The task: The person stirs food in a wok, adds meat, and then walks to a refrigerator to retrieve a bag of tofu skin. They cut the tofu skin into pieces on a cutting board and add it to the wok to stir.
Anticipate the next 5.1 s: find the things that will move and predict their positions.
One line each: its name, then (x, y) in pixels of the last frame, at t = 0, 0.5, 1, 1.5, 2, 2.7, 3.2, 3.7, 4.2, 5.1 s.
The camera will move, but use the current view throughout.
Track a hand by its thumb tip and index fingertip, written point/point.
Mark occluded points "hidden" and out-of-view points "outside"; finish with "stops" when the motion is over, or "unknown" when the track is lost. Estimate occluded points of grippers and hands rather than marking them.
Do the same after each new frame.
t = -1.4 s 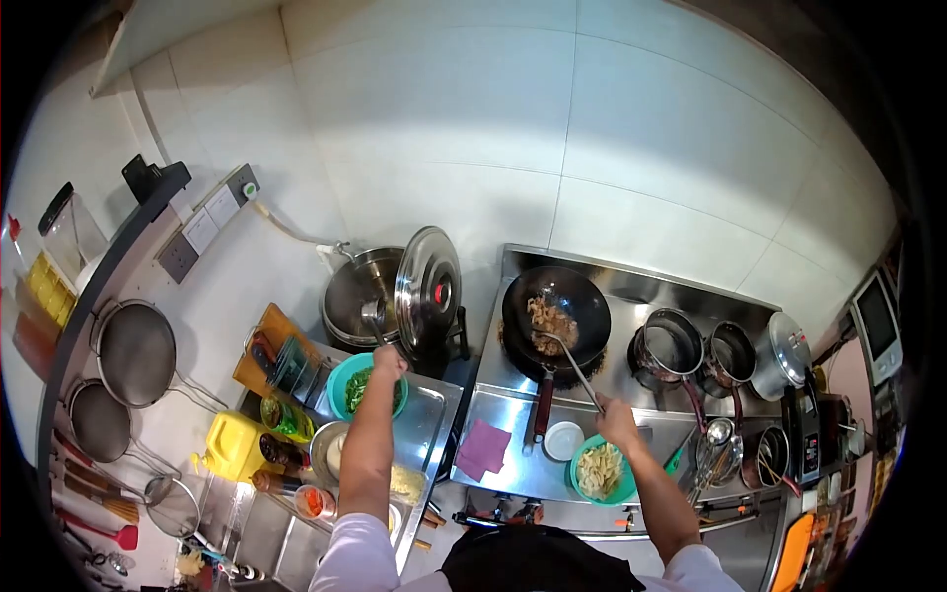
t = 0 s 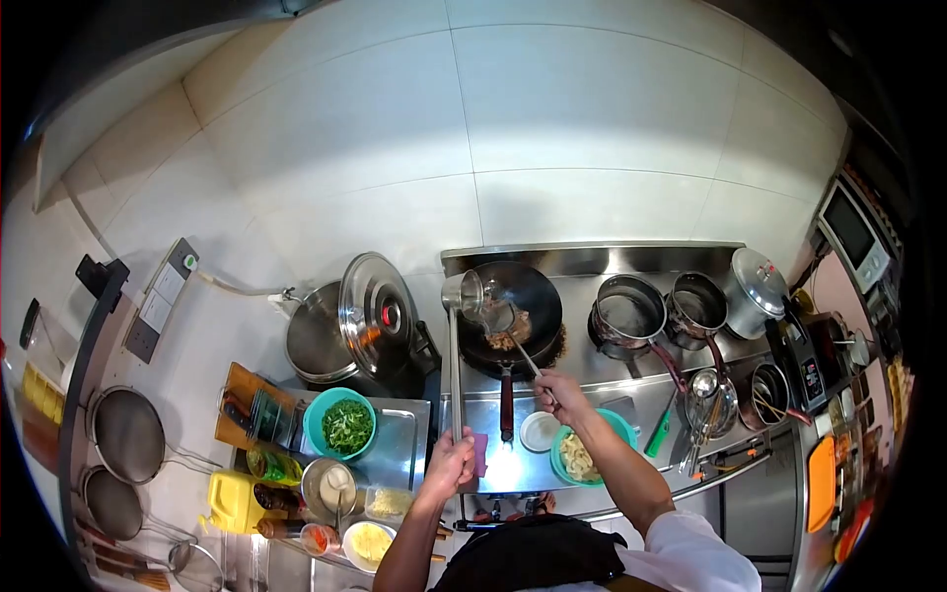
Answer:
long-handled steel ladle: (454, 348) (421, 328) (316, 366) (364, 383) (368, 391) (373, 400) stops
metal wok spatula: (527, 357) (547, 340) (512, 335) (534, 342) (522, 327) (542, 344) (511, 332) (532, 319) (545, 324) (516, 346)
left hand: (471, 440)/(470, 434) (442, 433)/(439, 423) (375, 422)/(371, 417) (404, 426)/(397, 426) (416, 459)/(394, 447) (514, 406)/(503, 403) (508, 412)/(496, 401) stops
right hand: (538, 381)/(538, 380) (584, 369)/(579, 355) (533, 367)/(536, 367) (572, 364)/(572, 362) (542, 354)/(544, 347) (583, 356)/(582, 354) (545, 357)/(547, 355) (557, 345)/(556, 344) (583, 338)/(582, 332) (554, 369)/(555, 365)

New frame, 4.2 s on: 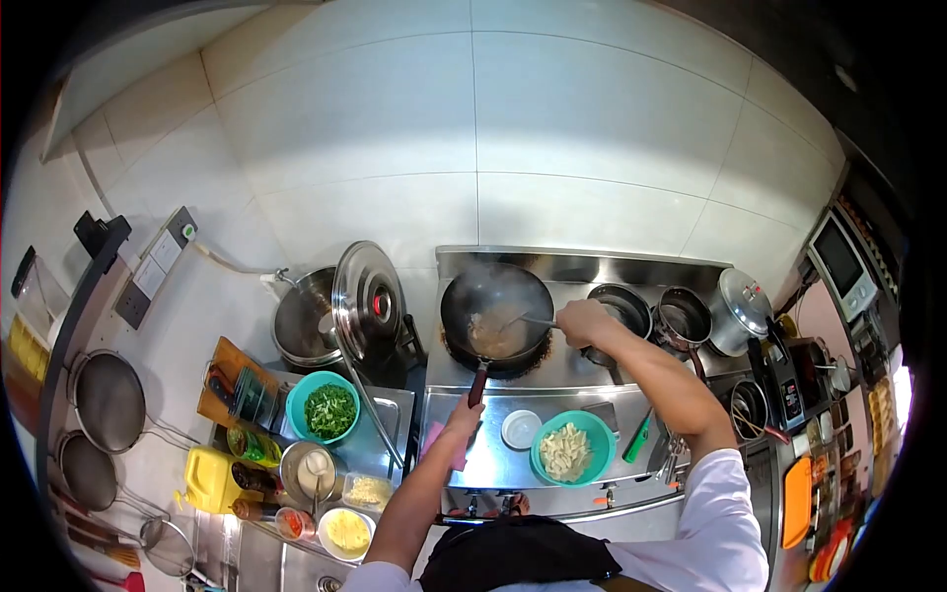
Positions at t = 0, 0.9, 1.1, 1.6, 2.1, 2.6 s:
metal wok spatula: (536, 321) (506, 341) (522, 326) (507, 336) (518, 370) hidden
black wok with dark red handle: (496, 312) (493, 311) (491, 311) (486, 312) (502, 317) (544, 356)
left hand: (483, 405)/(476, 398) (485, 405)/(475, 395) (485, 404)/(474, 393) (489, 406)/(474, 394) (476, 414)/(473, 408) (553, 591)/(551, 588)
right hand: (572, 337)/(571, 331) (542, 365)/(542, 362) (545, 358)/(546, 352) (524, 385)/(526, 362) (568, 446)/(579, 423) outside

